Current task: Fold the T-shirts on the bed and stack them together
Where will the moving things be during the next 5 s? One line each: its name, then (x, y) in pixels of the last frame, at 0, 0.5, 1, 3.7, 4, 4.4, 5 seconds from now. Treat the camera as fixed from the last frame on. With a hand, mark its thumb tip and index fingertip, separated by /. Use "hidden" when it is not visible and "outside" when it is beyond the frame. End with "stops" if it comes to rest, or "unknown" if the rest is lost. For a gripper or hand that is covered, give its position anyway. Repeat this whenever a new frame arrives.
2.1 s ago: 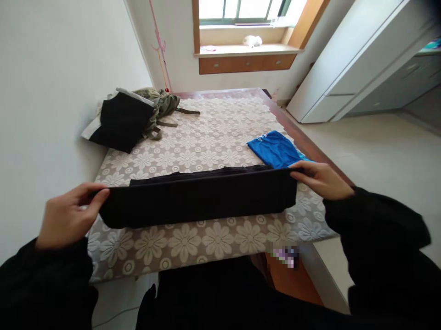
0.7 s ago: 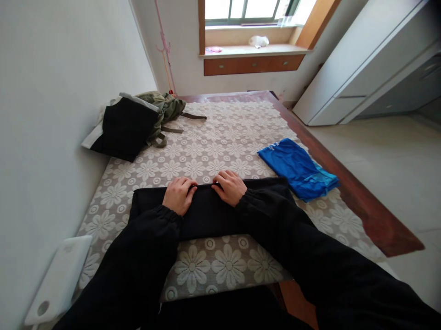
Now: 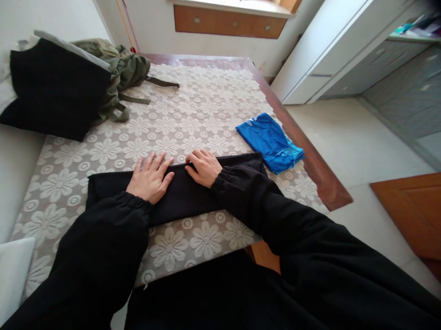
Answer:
right hand: (186, 167)/(187, 164) (180, 174)/(176, 160) (177, 181)/(174, 160) (179, 194)/(169, 172) (185, 212)/(179, 177) (190, 212)/(180, 175) (191, 213)/(181, 173)

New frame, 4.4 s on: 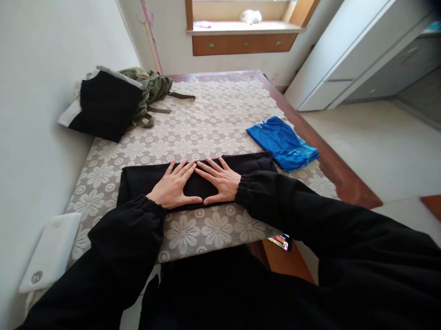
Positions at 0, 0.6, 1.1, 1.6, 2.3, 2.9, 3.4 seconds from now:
left hand: (202, 200)/(197, 164) (206, 206)/(198, 163) (206, 206)/(199, 164) (205, 205)/(198, 163) (203, 207)/(196, 163) (185, 209)/(181, 165) (174, 211)/(172, 168)
right hand: (202, 204)/(194, 170) (203, 205)/(194, 168) (203, 206)/(194, 169) (203, 207)/(194, 170) (214, 207)/(204, 171) (226, 205)/(215, 169) unknown

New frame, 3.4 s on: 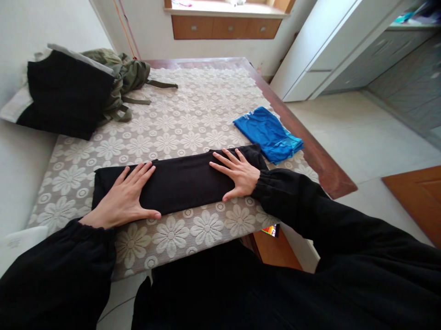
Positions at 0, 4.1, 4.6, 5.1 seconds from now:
plain black T-shirt: (183, 182) (179, 184) (137, 198) (162, 194)
left hand: (161, 213)/(155, 166) (122, 193)/(111, 175) unknown

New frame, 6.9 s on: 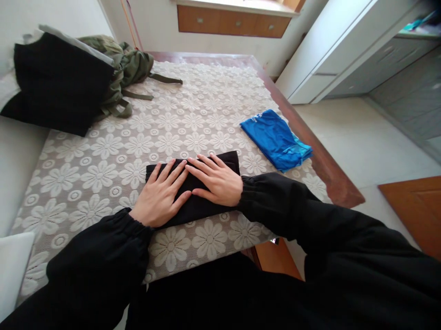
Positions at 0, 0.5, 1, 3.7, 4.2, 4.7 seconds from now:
plain black T-shirt: (194, 189) (194, 189) (194, 189) (257, 139) (279, 131) (282, 137)
left hand: (189, 192)/(191, 168) (188, 191)/(189, 166) (163, 177)/(141, 154) (159, 176)/(169, 172) (161, 177)/(168, 176) (161, 176)/(169, 176)
right hand: (191, 193)/(182, 168) (191, 192)/(184, 166) (217, 175)/(221, 150) (284, 122)/(280, 111) (299, 138)/(303, 134) (298, 151)/(303, 147)

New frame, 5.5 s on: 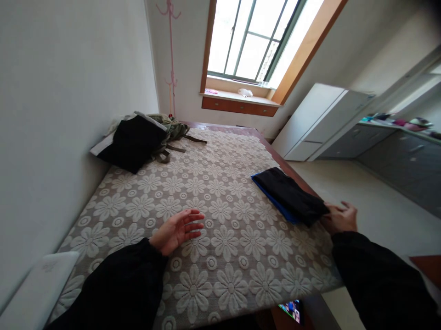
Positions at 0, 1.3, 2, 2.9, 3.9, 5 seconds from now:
black T-shirt with red print and white trim: (132, 143) (157, 146) (184, 223) (227, 273) (212, 301) (239, 259)
left hand: (193, 212)/(197, 214) (176, 151)/(177, 147) (156, 242)/(171, 225) (172, 254)/(159, 243) (173, 243)/(174, 236) (162, 164)/(155, 143)
right hand: (321, 200)/(333, 195) (224, 196)/(219, 190) (220, 253)/(209, 232) (250, 211)/(247, 207) (246, 273)/(239, 270) (272, 154)/(271, 133)

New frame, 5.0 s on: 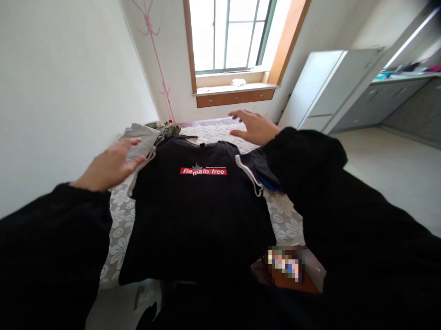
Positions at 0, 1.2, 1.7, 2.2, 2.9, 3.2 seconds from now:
black T-shirt with red print and white trim: (200, 206) (196, 226) (194, 223) stops
right hand: (230, 133)/(229, 117) (258, 218)/(259, 211) (265, 223)/(272, 229) (238, 207)/(235, 204) (240, 179)/(238, 171) (249, 176)/(244, 171)

